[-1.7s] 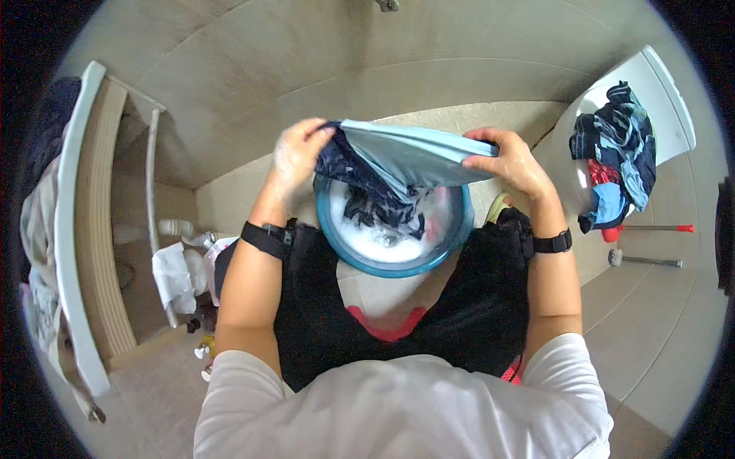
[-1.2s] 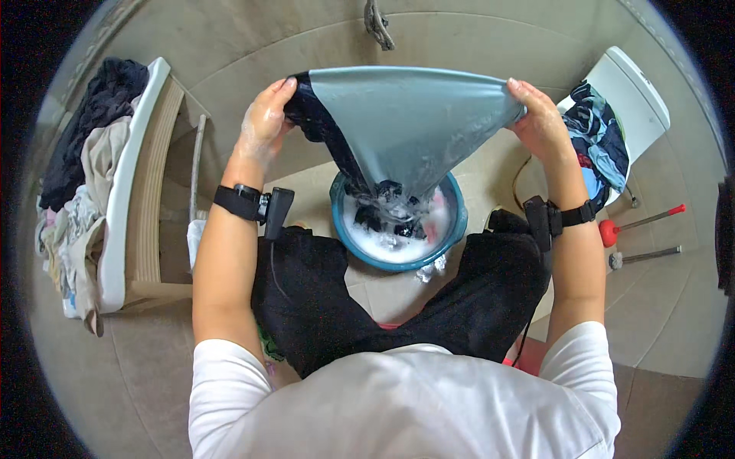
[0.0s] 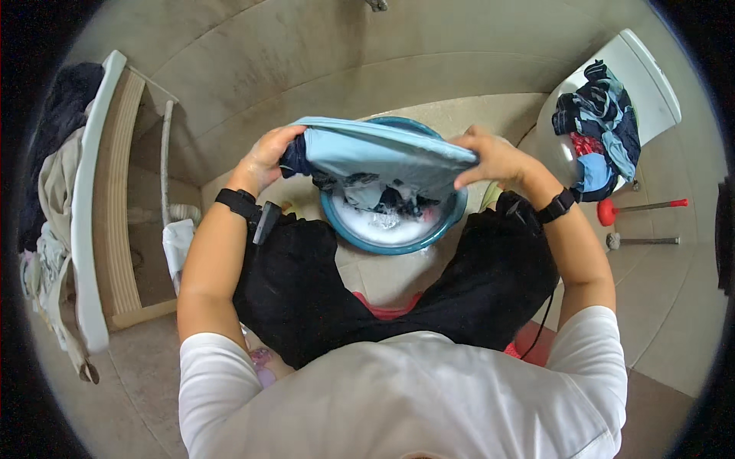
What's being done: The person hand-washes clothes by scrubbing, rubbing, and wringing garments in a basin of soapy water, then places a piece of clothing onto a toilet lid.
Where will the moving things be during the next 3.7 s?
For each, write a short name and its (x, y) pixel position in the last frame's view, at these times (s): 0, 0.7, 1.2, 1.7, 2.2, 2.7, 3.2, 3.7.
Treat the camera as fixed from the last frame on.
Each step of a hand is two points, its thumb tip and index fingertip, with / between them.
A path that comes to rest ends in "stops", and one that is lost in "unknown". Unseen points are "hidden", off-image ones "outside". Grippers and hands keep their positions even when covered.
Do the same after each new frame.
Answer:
light blue and navy garment: (379, 163) (387, 179) (386, 182) (381, 171) (415, 195) (412, 197) (411, 186) (404, 176)
left hand: (305, 125)/(317, 129) (366, 181)/(372, 154) (364, 182)/(364, 176) (371, 148)/(394, 150) (416, 173)/(422, 169) (399, 164)/(409, 165) (404, 148)/(415, 152) (398, 149)/(408, 155)
right hand: (460, 176)/(449, 140) (426, 171)/(419, 149) (431, 181)/(428, 178) (383, 170)/(391, 148) (422, 162)/(420, 152) (397, 159)/(402, 159) (409, 146)/(400, 148) (389, 160)/(392, 158)

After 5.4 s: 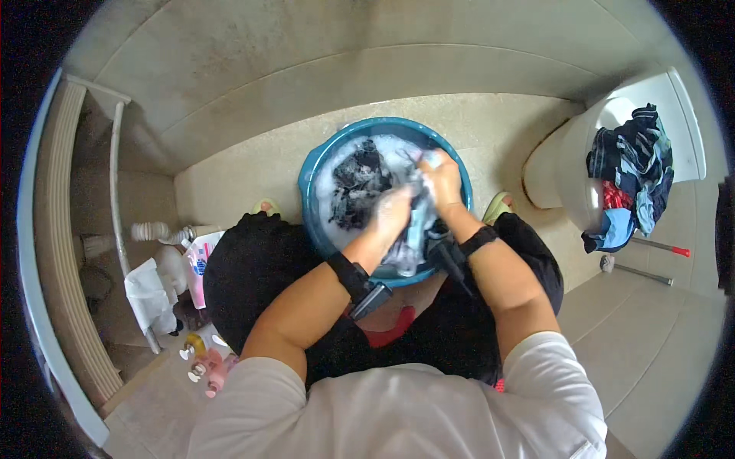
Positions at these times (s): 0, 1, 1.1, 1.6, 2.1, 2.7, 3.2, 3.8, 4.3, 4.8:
light blue and navy garment: (417, 218) (413, 217) (402, 206) (409, 198) (418, 201) (401, 192) (394, 192) (406, 222) (407, 191) (393, 209)
left hand: (397, 180)/(407, 182) (418, 193)/(417, 184) (397, 190)/(394, 167) (388, 163)/(400, 159) (385, 181)/(394, 192) (387, 174)/(394, 146) (378, 147)/(400, 153) (404, 185)/(415, 188) (383, 159)/(389, 154) (399, 178)/(406, 181)
right hand: (418, 163)/(421, 162) (426, 170)/(423, 163) (419, 207)/(421, 191) (442, 150)/(442, 152) (372, 186)/(371, 189) (416, 193)/(415, 184) (420, 183)/(411, 155) (403, 179)/(402, 181) (430, 166)/(425, 150) (372, 211)/(378, 203)

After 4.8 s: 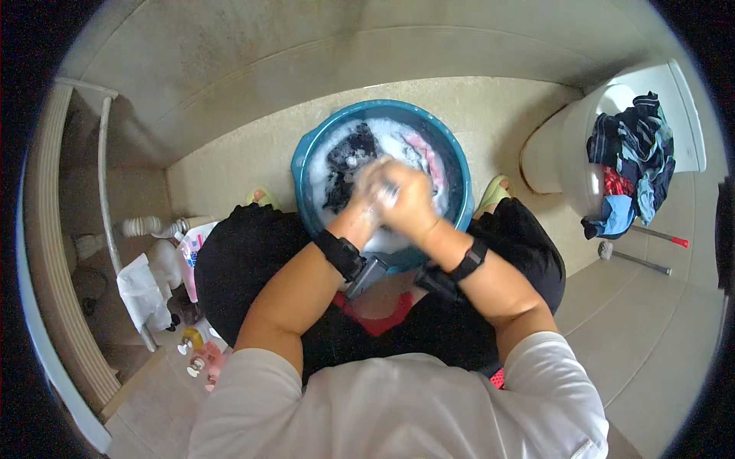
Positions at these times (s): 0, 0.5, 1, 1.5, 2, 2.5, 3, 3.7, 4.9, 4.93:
light blue and navy garment: (388, 193) (392, 197) (415, 208) (428, 184) (398, 184) (436, 176) (392, 200) (390, 189) (441, 203) (446, 209)
left hand: (394, 160)/(401, 163) (376, 142)/(385, 139) (412, 156)/(424, 175) (423, 193)/(416, 146) (390, 161)/(390, 151) (392, 192)/(390, 175) (392, 200)/(407, 172) (351, 139)/(359, 125) (382, 202)/(363, 127) (392, 211)/(372, 127)
right hand: (366, 196)/(372, 187) (389, 161)/(383, 147) (410, 151)/(411, 159) (429, 167)/(426, 145) (429, 189)/(442, 138) (476, 181)/(482, 151) (403, 203)/(406, 179) (463, 185)/(463, 179) (499, 188)/(497, 148) (511, 199)/(508, 149)

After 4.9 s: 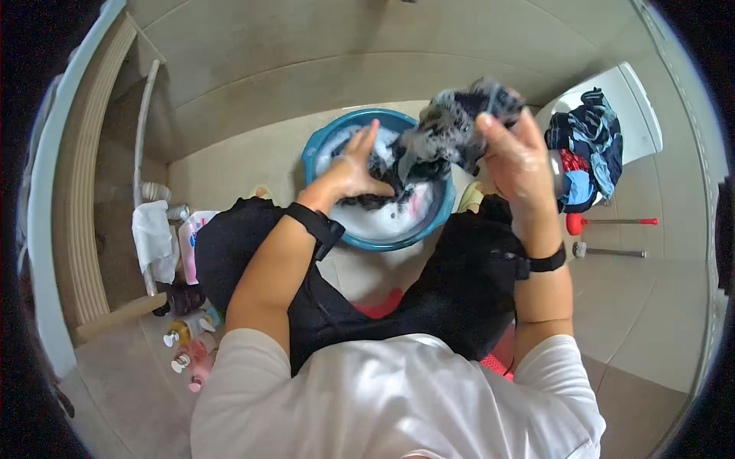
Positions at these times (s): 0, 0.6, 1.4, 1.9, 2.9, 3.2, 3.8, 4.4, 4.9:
light blue and navy garment: (448, 135) (400, 179) (367, 229) (382, 169) (410, 170) (413, 156) (402, 173) (429, 181) (397, 219)
left hand: (395, 183)/(382, 117) (372, 198)/(364, 179) (355, 205)/(352, 207) (388, 163)/(382, 146) (399, 149)/(420, 157) (386, 144)/(413, 164) (406, 158)/(394, 146) (423, 194)/(431, 184) (399, 230)/(404, 225)
right hand: (485, 120)/(480, 100) (435, 182)/(448, 148) (381, 225)/(380, 226) (378, 168)/(387, 135) (425, 135)/(406, 141) (423, 132)/(424, 125) (407, 157)/(393, 156) (394, 141)/(388, 156) (383, 206)/(377, 201)

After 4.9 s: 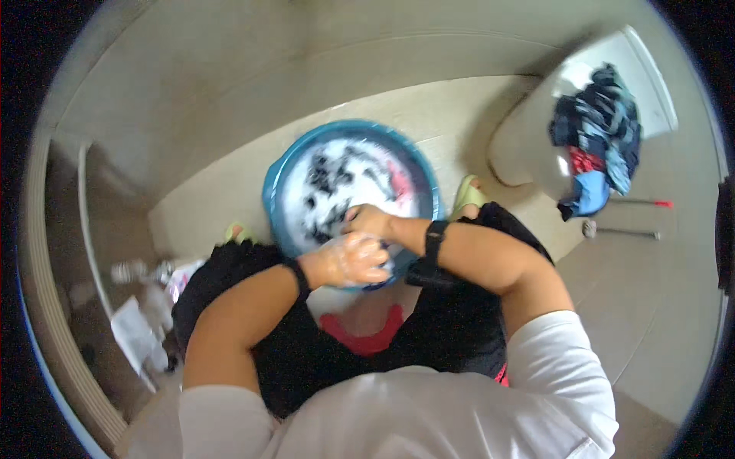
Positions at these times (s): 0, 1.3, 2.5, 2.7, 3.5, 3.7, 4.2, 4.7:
light blue and navy garment: (373, 250) (562, 104) (621, 114) stops
pink garment: (399, 180) (399, 180) (399, 180) (399, 180) (407, 199) (463, 184) (382, 216) (355, 192)
left hand: (375, 272)/(378, 267) (548, 67)/(548, 73) (415, 210)/(412, 179) (337, 249)/(328, 226) (377, 226)/(375, 185) (380, 194)/(386, 186) (363, 219)/(375, 198) (304, 155)/(308, 148)
right hand: (357, 236)/(349, 229) (574, 131)/(600, 90) (445, 156)/(440, 132) (394, 201)/(392, 187) (424, 194)/(405, 188) (539, 164)/(516, 120) (397, 204)/(394, 173) (412, 204)/(413, 168)

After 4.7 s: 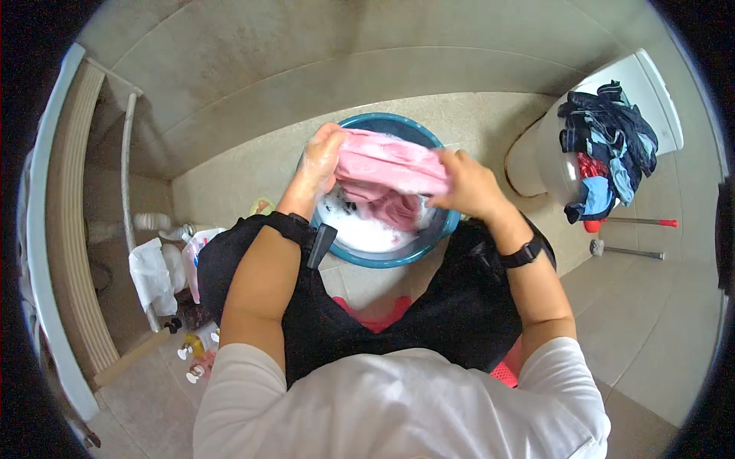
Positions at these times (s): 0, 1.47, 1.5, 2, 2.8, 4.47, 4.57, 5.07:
pink garment: (388, 172) (401, 193) (396, 189) (402, 203) (427, 156) (371, 187) (373, 183) (394, 191)
left hand: (348, 132)/(351, 128) (390, 149)/(406, 157) (383, 147)/(400, 154) (395, 163)/(406, 170) (360, 171)/(356, 150) (401, 155)/(410, 158) (387, 144)/(402, 154) (394, 148)/(401, 158)
right hand: (438, 186)/(441, 156) (407, 157)/(406, 157) (400, 160)/(398, 155) (403, 151)/(406, 151) (478, 138)/(467, 116) (351, 181)/(357, 166) (354, 169)/(364, 162) (390, 198)/(387, 139)

